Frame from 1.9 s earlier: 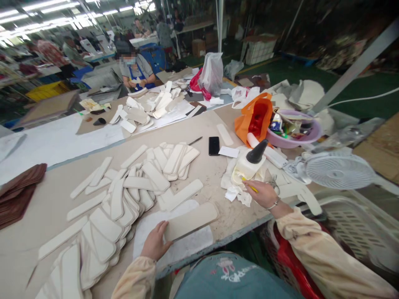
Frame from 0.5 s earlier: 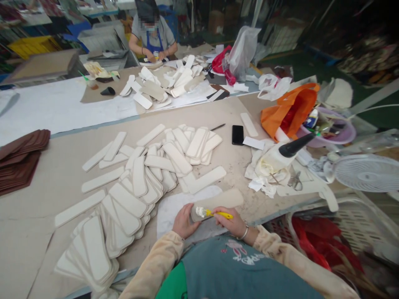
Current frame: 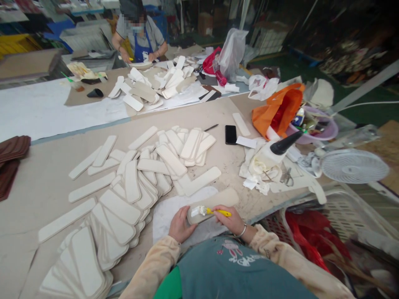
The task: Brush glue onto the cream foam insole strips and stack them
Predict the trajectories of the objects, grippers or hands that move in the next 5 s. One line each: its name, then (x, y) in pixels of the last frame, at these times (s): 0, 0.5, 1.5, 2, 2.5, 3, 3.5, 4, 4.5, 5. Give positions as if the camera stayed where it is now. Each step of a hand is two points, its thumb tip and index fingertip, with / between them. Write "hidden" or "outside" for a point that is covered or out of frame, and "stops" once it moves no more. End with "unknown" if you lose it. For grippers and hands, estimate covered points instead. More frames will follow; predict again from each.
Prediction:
yellow glue brush: (216, 212) (248, 200) (220, 215) (248, 205) (254, 202) (212, 214) (217, 207) (243, 199) (241, 199) (256, 198)
left hand: (194, 224)/(190, 208) (194, 223)/(190, 207) (194, 225)/(191, 208) (193, 224)/(191, 208) (193, 224)/(189, 207) (193, 225)/(188, 208) (193, 224)/(189, 208) (193, 223)/(189, 207) (203, 219)/(202, 202) (201, 219)/(199, 204)
right hand: (216, 213)/(212, 212) (247, 200)/(243, 199) (220, 217)/(216, 217) (246, 204)/(242, 204) (254, 204)/(249, 202) (213, 214)/(209, 214) (215, 207)/(212, 208) (241, 198)/(238, 198) (240, 199)/(237, 199) (255, 198)/(252, 197)

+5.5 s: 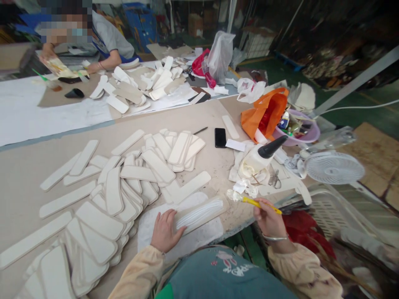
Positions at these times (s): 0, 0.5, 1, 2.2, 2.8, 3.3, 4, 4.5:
yellow glue brush: (254, 203) (260, 204) (262, 206) (243, 210) (228, 202) (226, 200) (228, 198) (237, 204)
cream foam strip: (191, 187) (193, 185) (194, 185) (211, 232) (201, 217) (200, 216) (200, 216) (208, 212)
left hand: (182, 225)/(178, 212) (181, 200)/(182, 195) (180, 196)/(180, 199) (187, 247)/(181, 241) (175, 228)/(171, 223) (175, 226)/(171, 224) (175, 225)/(171, 223) (194, 218)/(191, 207)
right hand: (261, 203)/(256, 201) (271, 208)/(268, 207) (273, 211)/(270, 209) (235, 216)/(241, 214) (222, 206)/(226, 207) (221, 205)/(224, 206) (222, 204)/(225, 203) (231, 209)/(233, 207)

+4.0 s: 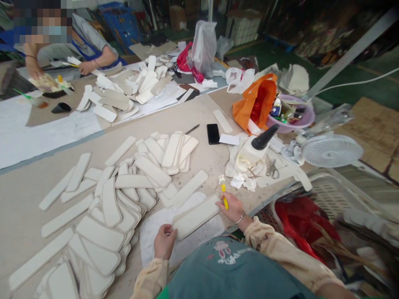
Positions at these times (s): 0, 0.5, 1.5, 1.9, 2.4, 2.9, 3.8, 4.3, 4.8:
yellow glue brush: (224, 195) (234, 201) (238, 206) (243, 210) (248, 200) (245, 199) (279, 203) (278, 192) (295, 166)
beige backing strip: (197, 216) (197, 216) (206, 212) (200, 214) (207, 218) (208, 220) (248, 211) (235, 219) (248, 232)
cream foam strip: (197, 218) (204, 212) (209, 212) (203, 214) (212, 222) (212, 223) (248, 210) (237, 222) (252, 238)
left hand: (175, 229)/(171, 228) (192, 220)/(188, 209) (198, 216)/(197, 208) (202, 219)/(199, 218) (210, 225)/(208, 218) (212, 226)/(209, 219) (203, 211)/(205, 208) (229, 238)/(231, 224) (243, 235)/(247, 221)
right hand: (220, 202)/(222, 200) (228, 206)/(230, 204) (233, 212)/(235, 209) (235, 216)/(239, 213) (234, 206)/(244, 200) (230, 205)/(240, 200) (265, 213)/(281, 207) (263, 208)/(278, 198) (281, 183)/(290, 170)

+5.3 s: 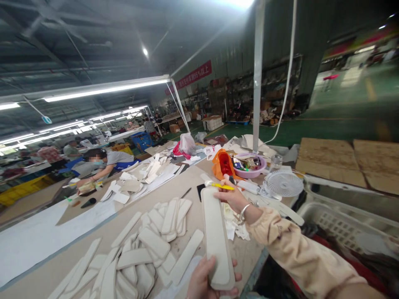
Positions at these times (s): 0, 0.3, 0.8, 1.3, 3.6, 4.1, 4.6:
yellow glue brush: (220, 186) (222, 186) (221, 185) (221, 184) (213, 216) (198, 194) (194, 189)
beige backing strip: (218, 238) (222, 238) (222, 233) (223, 229) (194, 254) (192, 222) (193, 211)
cream foam strip: (217, 237) (221, 237) (221, 233) (222, 228) (194, 254) (192, 222) (193, 211)
left hand: (213, 256)/(225, 256) (221, 259)/(229, 257) (222, 259)/(231, 253) (227, 258)/(233, 253) (180, 275)/(181, 273) unknown
right hand: (215, 195)/(223, 189) (216, 196)/(224, 188) (217, 196)/(222, 187) (218, 192)/(223, 185) (212, 225)/(212, 221) (200, 201)/(198, 199) (195, 193)/(193, 192)

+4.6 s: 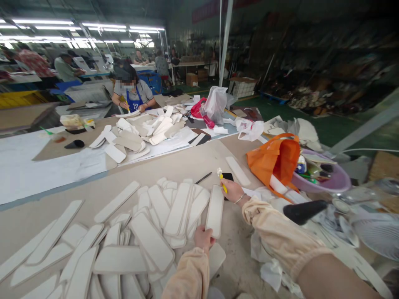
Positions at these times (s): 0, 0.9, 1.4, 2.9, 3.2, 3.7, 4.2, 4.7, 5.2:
yellow glue brush: (223, 183) (274, 229) outside outside outside outside outside outside outside
right hand: (224, 189)/(221, 186) (270, 244)/(272, 243) outside outside outside outside outside outside outside

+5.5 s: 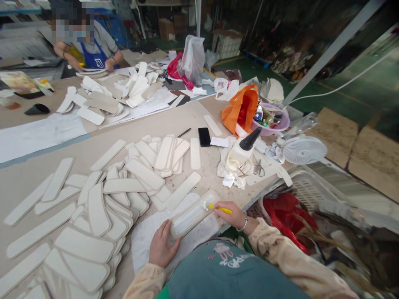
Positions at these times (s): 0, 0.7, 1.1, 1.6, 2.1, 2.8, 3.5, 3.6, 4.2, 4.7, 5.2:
yellow glue brush: (218, 208) (219, 204) (236, 201) (246, 206) (251, 202) (233, 206) (219, 198) (219, 198) (218, 194) stops
cream foam strip: (183, 191) (183, 191) (183, 191) (186, 188) (184, 188) (205, 227) (194, 214) stops
left hand: (178, 237)/(172, 221) (177, 238)/(171, 221) (170, 228)/(166, 216) (177, 205)/(174, 198) (169, 195)/(170, 195) (189, 249)/(185, 248) (172, 231)/(167, 227) (172, 231)/(167, 227) (172, 230)/(168, 225) (173, 229)/(170, 232) (175, 227)/(171, 232)
right hand: (218, 209)/(215, 212) (216, 205)/(214, 207) (234, 202)/(231, 202) (244, 208)/(241, 206) (247, 204)/(243, 200) (227, 213)/(233, 212) (215, 201)/(217, 203) (215, 201)/(217, 202) (214, 199)/(216, 200) (214, 198)/(217, 196) (215, 199)/(217, 196)

